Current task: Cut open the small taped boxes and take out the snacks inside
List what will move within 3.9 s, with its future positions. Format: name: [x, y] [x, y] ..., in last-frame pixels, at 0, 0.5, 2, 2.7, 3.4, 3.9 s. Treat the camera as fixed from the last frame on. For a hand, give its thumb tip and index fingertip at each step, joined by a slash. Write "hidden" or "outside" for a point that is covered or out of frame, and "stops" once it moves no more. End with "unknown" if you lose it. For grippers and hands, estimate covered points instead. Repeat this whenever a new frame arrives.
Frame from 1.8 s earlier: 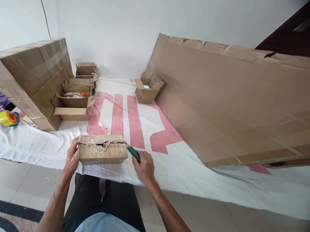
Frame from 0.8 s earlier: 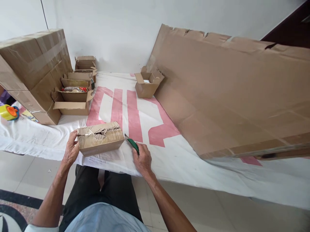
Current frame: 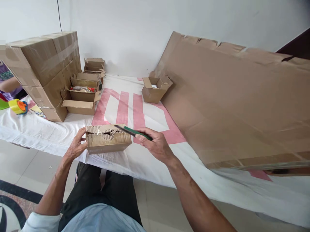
green-handled knife: [132, 131] [109, 133] [124, 131] [112, 131] [104, 130] [105, 128]
right hand: [135, 135]/[133, 134] [113, 133]/[110, 134] [125, 134]/[125, 133] [115, 132]/[112, 132] [108, 129]/[108, 134] [111, 127]/[115, 133]

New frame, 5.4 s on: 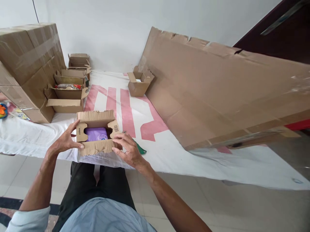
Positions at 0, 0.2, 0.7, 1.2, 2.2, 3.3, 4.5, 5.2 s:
small cardboard box with torn top: [97, 134] [97, 136] [97, 138] [98, 137] [95, 137] [98, 137] [91, 138] [97, 147]
purple packet: [96, 135] [96, 135] [96, 135] [96, 135] [95, 140] [92, 140] [123, 121] [114, 119]
left hand: [84, 145]/[80, 119] [85, 148]/[81, 121] [88, 139]/[84, 125] [75, 137]/[79, 131] [90, 154]/[80, 127] [91, 152]/[82, 126] [90, 152]/[80, 126] [82, 150]/[77, 130]
right hand: [113, 146]/[110, 142] [113, 147]/[110, 146] [110, 137]/[109, 125] [127, 130]/[123, 122] [102, 141]/[107, 139] [96, 137]/[101, 139] [137, 112]/[127, 121] [130, 114]/[126, 115]

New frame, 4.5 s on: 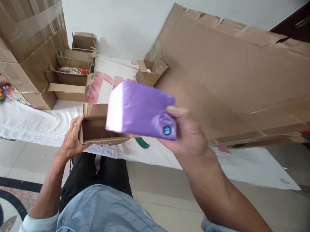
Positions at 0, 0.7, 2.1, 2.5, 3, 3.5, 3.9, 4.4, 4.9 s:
small cardboard box with torn top: [99, 128] [106, 137] [119, 141] stops
purple packet: [141, 111] [128, 108] [94, 102] [98, 99] [99, 97] [98, 96] [96, 95] [97, 94] [101, 85]
left hand: [93, 142]/[85, 114] [86, 140]/[80, 118] [93, 103]/[86, 90] [89, 105]/[83, 100] [97, 108]/[87, 103] [97, 106]/[86, 101] [95, 105]/[85, 100] [95, 103]/[85, 99] [96, 97]/[86, 89]
right hand: [157, 101]/[140, 111] [146, 103]/[138, 105] [110, 107]/[107, 97] [110, 102]/[109, 95] [108, 94]/[106, 90] [107, 93]/[104, 90] [105, 92]/[103, 90] [104, 93]/[102, 90] [110, 89]/[108, 74]

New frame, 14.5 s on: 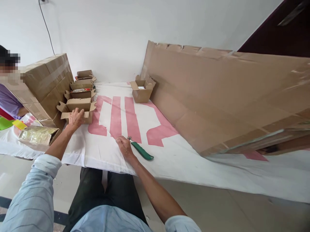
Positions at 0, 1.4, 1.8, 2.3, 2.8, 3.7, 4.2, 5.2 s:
green-handled knife: [140, 150] [141, 151] [140, 150] [140, 151] [139, 150] [117, 139] [99, 138] [90, 134]
small cardboard box with yellow tape: [40, 137] hidden [53, 140] [82, 142] [87, 143] [95, 144] stops
right hand: [117, 138]/[115, 142] [142, 156]/[143, 153] [141, 155]/[143, 153] [142, 156]/[143, 153] [141, 155]/[143, 153] [120, 141]/[120, 144] [103, 138]/[103, 140] [93, 131]/[104, 138]

